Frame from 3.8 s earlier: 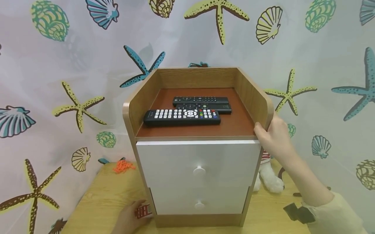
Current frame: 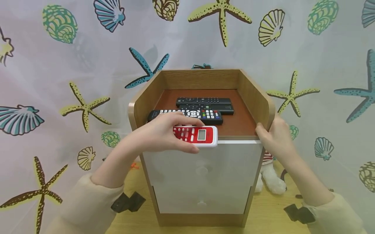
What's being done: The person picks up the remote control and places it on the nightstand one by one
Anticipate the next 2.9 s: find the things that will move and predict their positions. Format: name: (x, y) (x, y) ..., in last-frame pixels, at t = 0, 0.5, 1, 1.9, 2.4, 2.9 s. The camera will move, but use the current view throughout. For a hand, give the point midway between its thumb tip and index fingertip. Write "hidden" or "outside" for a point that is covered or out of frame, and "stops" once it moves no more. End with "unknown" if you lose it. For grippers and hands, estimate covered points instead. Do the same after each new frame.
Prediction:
red and white remote control: (189, 135) (190, 128) (192, 122) (190, 118) stops
black remote with white buttons: (186, 114) (186, 114) (188, 109) stops
left hand: (189, 136) (191, 128) (192, 122) (189, 117) (187, 113) (157, 108)

